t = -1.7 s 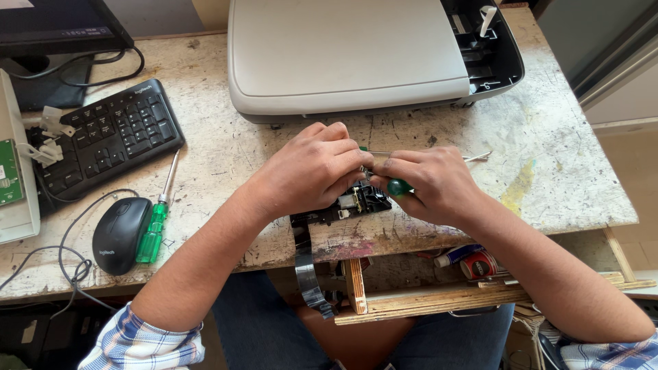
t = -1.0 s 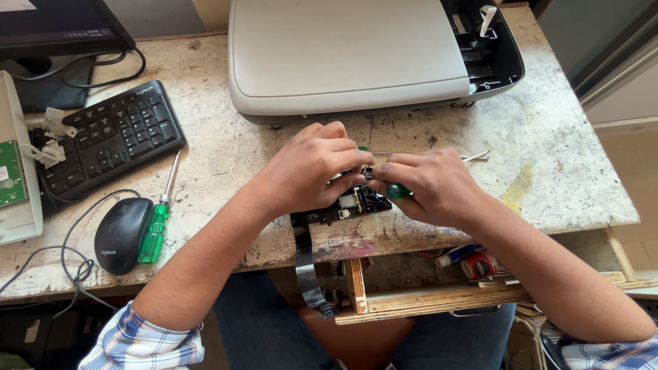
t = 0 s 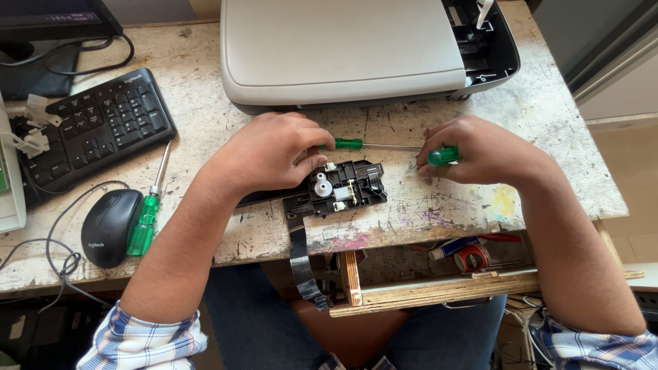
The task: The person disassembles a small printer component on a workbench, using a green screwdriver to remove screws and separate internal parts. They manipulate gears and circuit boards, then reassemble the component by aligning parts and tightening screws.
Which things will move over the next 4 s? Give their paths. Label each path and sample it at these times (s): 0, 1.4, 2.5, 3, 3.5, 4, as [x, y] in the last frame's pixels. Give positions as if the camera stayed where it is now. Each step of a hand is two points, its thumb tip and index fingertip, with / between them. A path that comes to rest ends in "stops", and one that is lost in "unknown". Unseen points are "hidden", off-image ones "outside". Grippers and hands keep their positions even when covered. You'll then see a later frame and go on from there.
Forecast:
large green-handled screwdriver: [440, 157] [429, 175] [449, 168] stops
left hand: [323, 164]/[329, 146] [316, 234]/[332, 156] [321, 239]/[334, 161] stops
right hand: [420, 175]/[420, 168] [414, 200]/[422, 172] [359, 214]/[354, 178] stops

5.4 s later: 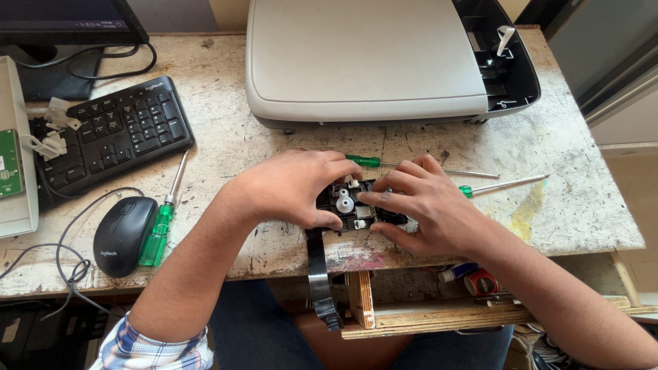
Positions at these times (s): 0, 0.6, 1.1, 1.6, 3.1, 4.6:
left hand: [337, 230]/[358, 170] [337, 228]/[359, 170] [339, 228]/[359, 170] [360, 221]/[355, 187] [354, 211]/[351, 191] [364, 214]/[356, 192]
right hand: [373, 229]/[361, 200] [374, 229]/[366, 201] [375, 227]/[366, 198] [376, 219]/[379, 192] [392, 188]/[398, 183] [371, 227]/[385, 198]

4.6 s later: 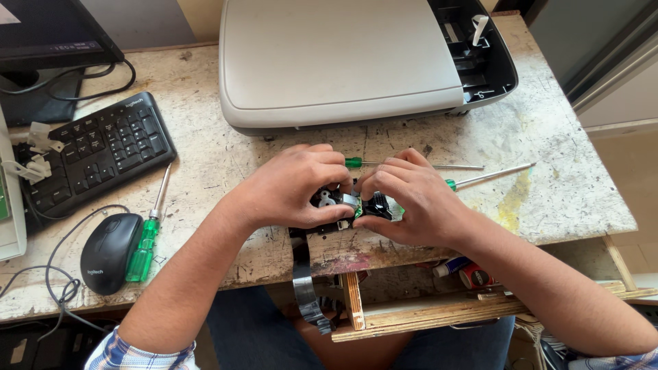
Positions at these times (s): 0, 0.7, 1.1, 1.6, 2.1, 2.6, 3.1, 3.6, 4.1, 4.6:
right hand: [356, 227]/[368, 198] [362, 220]/[365, 192] [390, 172]/[370, 179] [393, 162]/[385, 167] [387, 167]/[390, 180] [368, 204]/[370, 180] [364, 210]/[362, 190] [358, 213]/[363, 182] [363, 206]/[362, 179] [363, 208]/[363, 178]

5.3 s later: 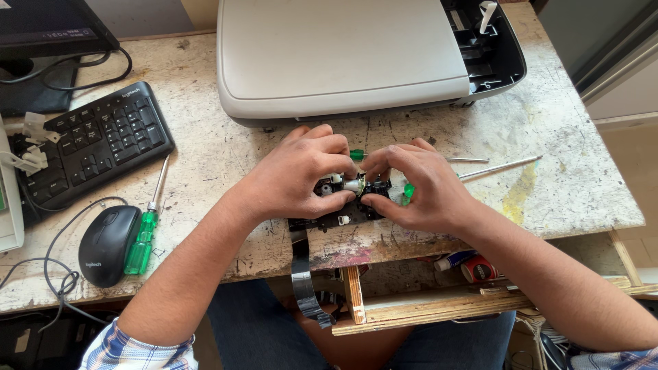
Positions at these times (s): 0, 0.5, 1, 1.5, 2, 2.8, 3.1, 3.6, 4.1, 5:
left hand: [348, 200]/[348, 182] [347, 202]/[348, 181] [348, 202]/[349, 180] [351, 201]/[349, 179] [353, 202]/[350, 180] [353, 201]/[349, 180] [353, 201]/[350, 180] [352, 201]/[353, 180] [353, 202]/[352, 179] [352, 194]/[361, 177]

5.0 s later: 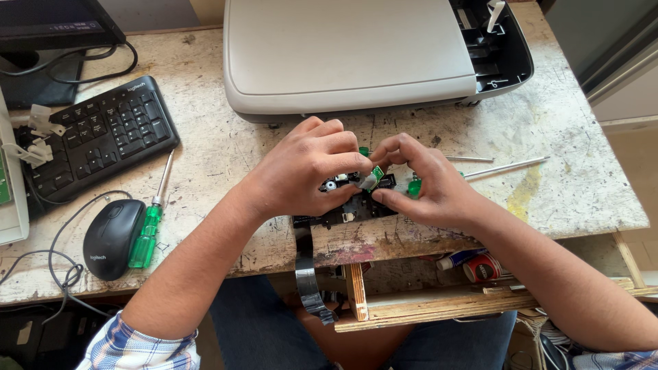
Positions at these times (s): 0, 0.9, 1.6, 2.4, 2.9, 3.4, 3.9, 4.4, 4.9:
small motor with green circuit board: [371, 179] [365, 189] [358, 195] [354, 199] stops
left hand: [356, 192]/[366, 175] [353, 198]/[342, 184] [341, 205]/[340, 188] [346, 170]/[346, 164] [348, 175]/[347, 166] [348, 177]/[347, 167] [348, 179]/[349, 165] [330, 200]/[350, 162] [331, 203]/[353, 165]
right hand: [377, 196]/[375, 161] [376, 202]/[375, 185] [371, 212]/[373, 192] [370, 215]/[370, 198] [370, 217]/[372, 202] [369, 220]/[374, 204] [374, 218]/[371, 207] stops

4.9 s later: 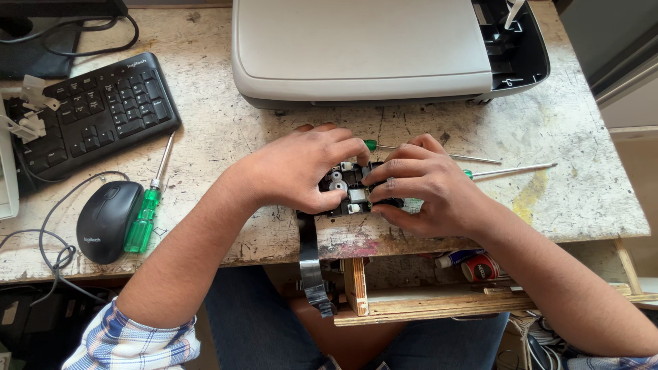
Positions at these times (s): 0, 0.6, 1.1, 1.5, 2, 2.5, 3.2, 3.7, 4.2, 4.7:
right hand: [380, 212]/[374, 202] [379, 210]/[373, 202] [379, 210]/[374, 202] [385, 197]/[379, 187] [375, 209]/[373, 186] [372, 216]/[369, 183] [374, 216]/[372, 186] [374, 218]/[370, 187] [373, 217]/[372, 185] [392, 203]/[373, 198]

